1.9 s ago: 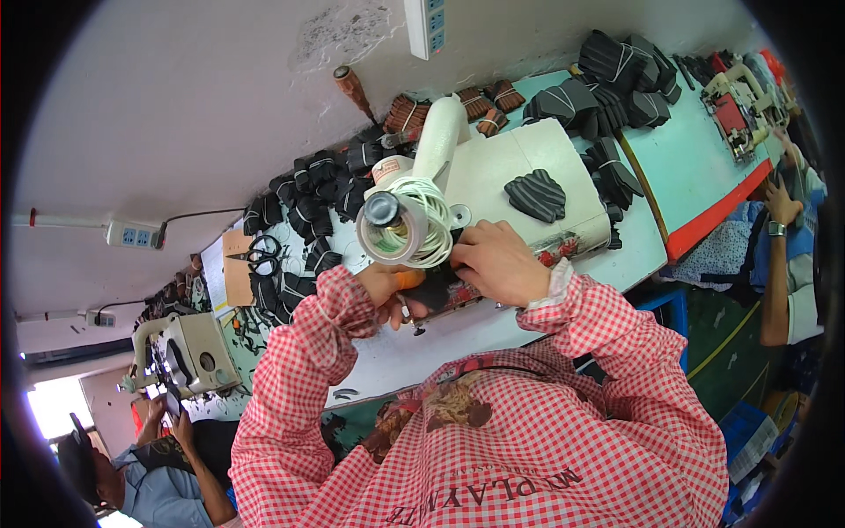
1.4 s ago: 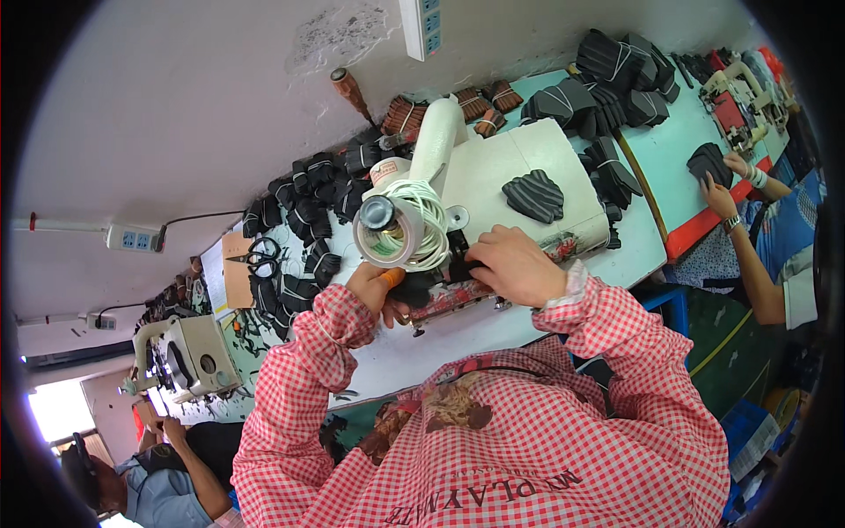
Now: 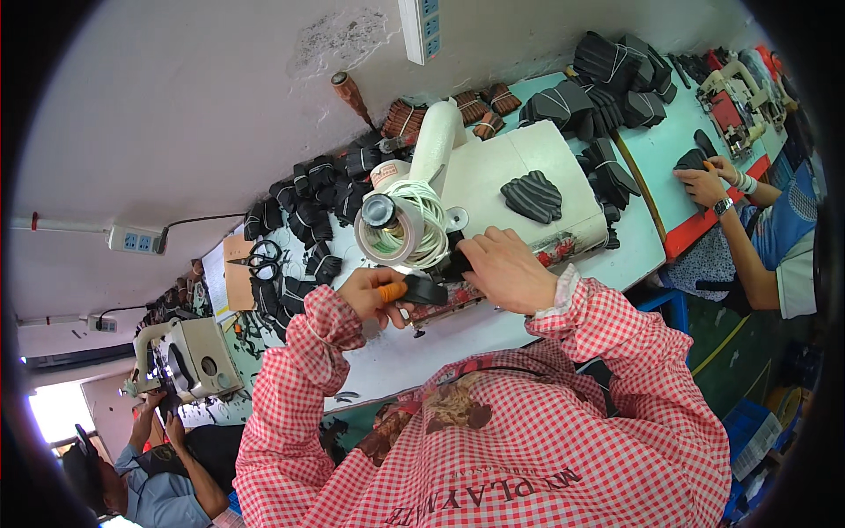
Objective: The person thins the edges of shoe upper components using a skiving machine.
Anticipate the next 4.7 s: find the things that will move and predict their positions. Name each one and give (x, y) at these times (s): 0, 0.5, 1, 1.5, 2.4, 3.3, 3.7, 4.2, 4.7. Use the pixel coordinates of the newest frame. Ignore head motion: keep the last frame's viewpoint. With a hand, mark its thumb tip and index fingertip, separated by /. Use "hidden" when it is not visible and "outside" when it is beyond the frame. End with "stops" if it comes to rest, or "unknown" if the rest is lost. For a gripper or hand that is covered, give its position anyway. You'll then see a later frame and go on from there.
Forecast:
small stack of black shoe pieces: (430, 282) (435, 298) (441, 305) (433, 293) (435, 276) (512, 244) (514, 242) (508, 233) (499, 286)
left hand: (402, 281)/(410, 287) (395, 297)/(406, 302) (428, 302)/(443, 307) (403, 285)/(411, 296) (406, 271)/(417, 275) (502, 257)/(493, 207) (501, 258)/(488, 202) (519, 234)/(502, 208) (497, 304)/(483, 282)
right hand: (470, 277)/(472, 259) (465, 305)/(464, 286) (453, 313)/(455, 299) (476, 285)/(478, 268) (463, 281)/(462, 260) (510, 247)/(504, 220) (525, 260)/(527, 229) (521, 255)/(518, 225) (504, 297)/(501, 267)

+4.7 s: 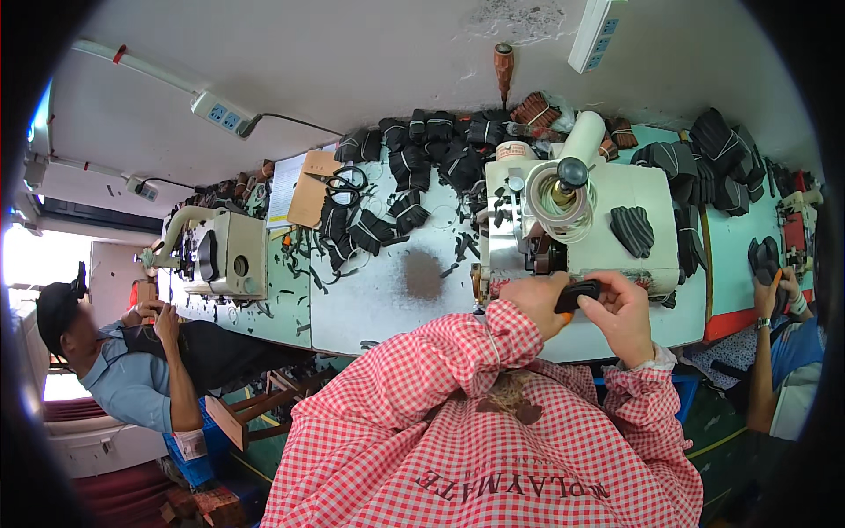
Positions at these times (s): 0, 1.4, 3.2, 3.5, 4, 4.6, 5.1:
small stack of black shoe pieces: (577, 294) (539, 299) (520, 268) (522, 265) (529, 269) stops
left hand: (567, 311)/(562, 286) (518, 274)/(534, 286) (497, 260)/(504, 272) (489, 249)/(499, 261) (497, 249)/(502, 256) (489, 251)/(495, 261) (488, 257)/(495, 264)
right hand: (582, 305)/(586, 278) (546, 299)/(546, 288) (552, 271)/(551, 257) (551, 273)/(553, 260) (552, 281)/(550, 267) (555, 275)/(556, 259) (552, 276)/(552, 258)

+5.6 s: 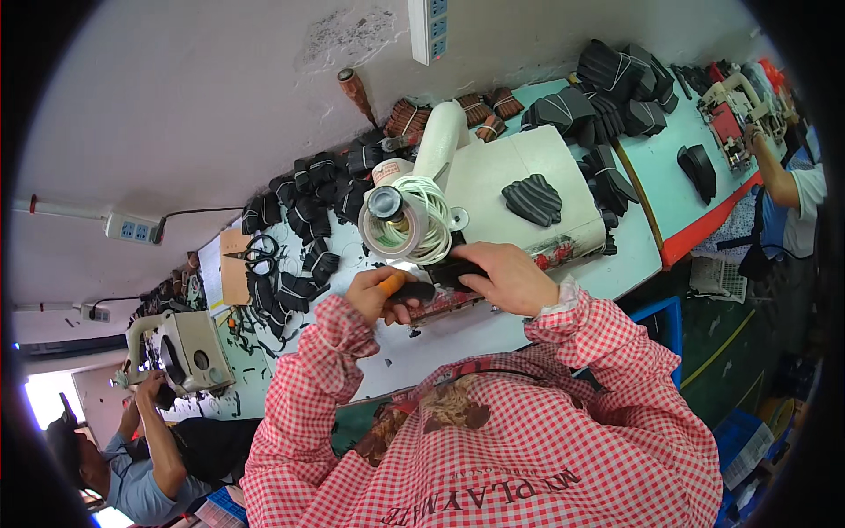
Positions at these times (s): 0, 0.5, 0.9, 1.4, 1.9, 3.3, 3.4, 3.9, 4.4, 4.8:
small stack of black shoe pieces: (446, 276) (446, 275) (464, 288) (514, 212) (515, 226) (526, 223) stops
bundle of black shoe pieces: (271, 315) (271, 315) (271, 315) (271, 315) (271, 315) (325, 334) (331, 339) (420, 361) (453, 378) (504, 227)
white elastic band: hidden hidden hidden hidden hidden hidden (341, 325) (384, 338) hidden hidden
left hand: (401, 281)/(413, 281) (408, 278)/(418, 282) (402, 283)/(408, 278) (455, 312)/(459, 301) (507, 288)/(484, 246) (344, 345)/(340, 338) (347, 345)/(341, 336) (350, 331)/(352, 331) (420, 363)/(440, 339) (380, 139)/(383, 150)
right hand: (466, 283)/(458, 263) (464, 285)/(458, 266) (477, 293)/(472, 277) (514, 237)/(518, 206) (515, 253)/(527, 218) (341, 322)/(348, 335) (348, 324)/(354, 341) (422, 366)/(427, 370) (445, 396)/(424, 385) (526, 212)/(467, 221)

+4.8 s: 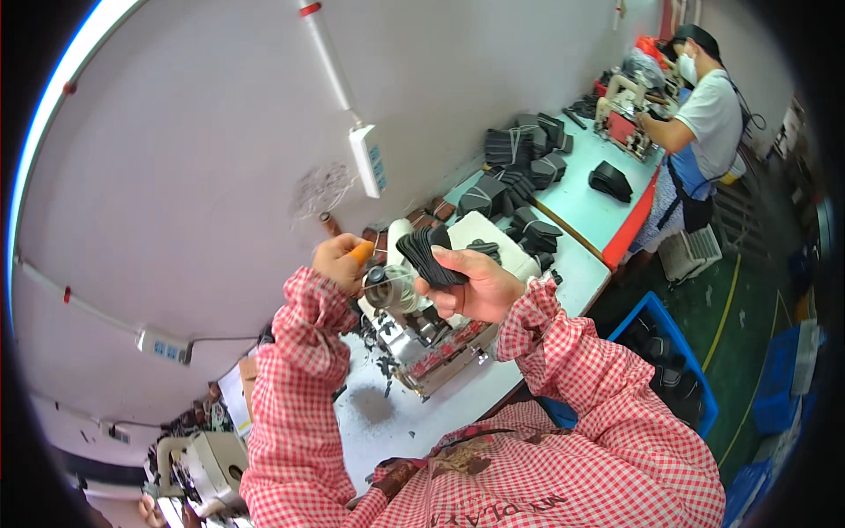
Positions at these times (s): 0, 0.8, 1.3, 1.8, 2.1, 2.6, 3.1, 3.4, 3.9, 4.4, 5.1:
bundle of black shoe pieces: (430, 256) (420, 383) (365, 409) (367, 405) (366, 406) (366, 406) (373, 413) (377, 412) (388, 439) hidden hidden
white elastic band: (316, 394) (316, 394) (316, 394) (316, 394) (316, 394) (316, 394) (316, 394) (316, 394) (316, 394) (316, 394) (334, 390)
left hand: (365, 249)/(368, 255) (341, 353)/(341, 344) (381, 440)/(361, 430) (385, 425)/(361, 413) (384, 424)/(365, 414) (385, 427)/(363, 418) (390, 431)/(368, 424) (393, 431)/(371, 429) (387, 431)/(385, 426) (445, 459)/(442, 455) (334, 402)/(310, 389)
right hand: (446, 253)/(422, 272) (435, 404)/(423, 392) (384, 420)/(368, 395) (396, 417)/(383, 395) (396, 416)/(382, 402) (375, 403)/(368, 387) (383, 406)/(382, 389) (389, 406)/(393, 394) (400, 445)/(394, 435) (486, 440)/(484, 431) (448, 421)/(448, 412)

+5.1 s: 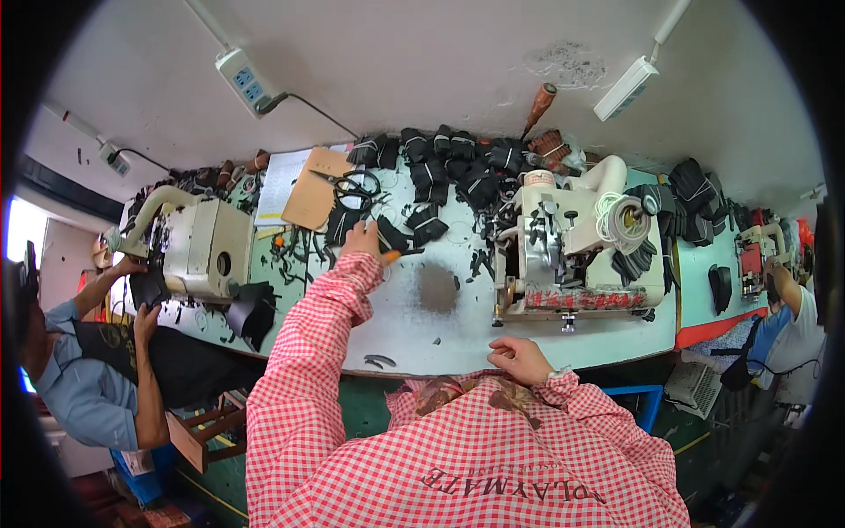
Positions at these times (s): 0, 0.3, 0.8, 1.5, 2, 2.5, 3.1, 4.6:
thick bundle of black shoe pieces: (388, 236) (377, 213) (450, 268) (497, 272) (563, 316) (674, 336) (643, 285) (427, 279)
white elastic band: (410, 248) (424, 253) (451, 262) (460, 268) (467, 272) hidden hidden hidden
left hand: (383, 255)/(367, 226) (385, 234)/(374, 213) (428, 283)/(443, 263) (477, 277)/(478, 268) (440, 244)/(438, 245) (553, 231)/(545, 234) (575, 194)/(579, 197) (417, 311)/(409, 287)
right hand: (489, 358)/(491, 348) (468, 343)/(472, 327) (440, 308)/(460, 254) (495, 273)/(465, 272) (554, 343)/(569, 277) (661, 378)/(654, 276) (666, 296)/(628, 258) (438, 313)/(439, 292)

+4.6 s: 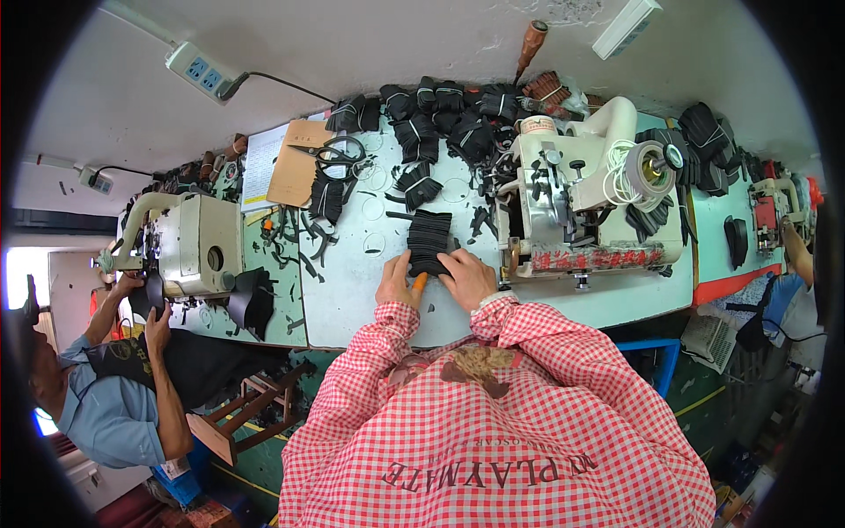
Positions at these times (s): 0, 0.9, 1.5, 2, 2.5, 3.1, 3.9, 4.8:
small stack of black shoe pieces: hidden (421, 260) (473, 270) (539, 272) (615, 224) (609, 228) (630, 230) (588, 262)
left hand: (421, 278)/(409, 253) (425, 279)/(418, 279) (468, 288)/(464, 282) (531, 290)/(522, 284) (588, 272)/(594, 257) (599, 242)/(600, 196) (604, 237)/(603, 207) (574, 277)/(576, 253)
right hand: (443, 278)/(442, 257) (429, 292)/(430, 263) (495, 301)/(486, 286) (555, 299)/(552, 286) (623, 238)/(623, 233) (614, 246)/(618, 228) (625, 248)/(632, 230) (587, 283)/(614, 242)

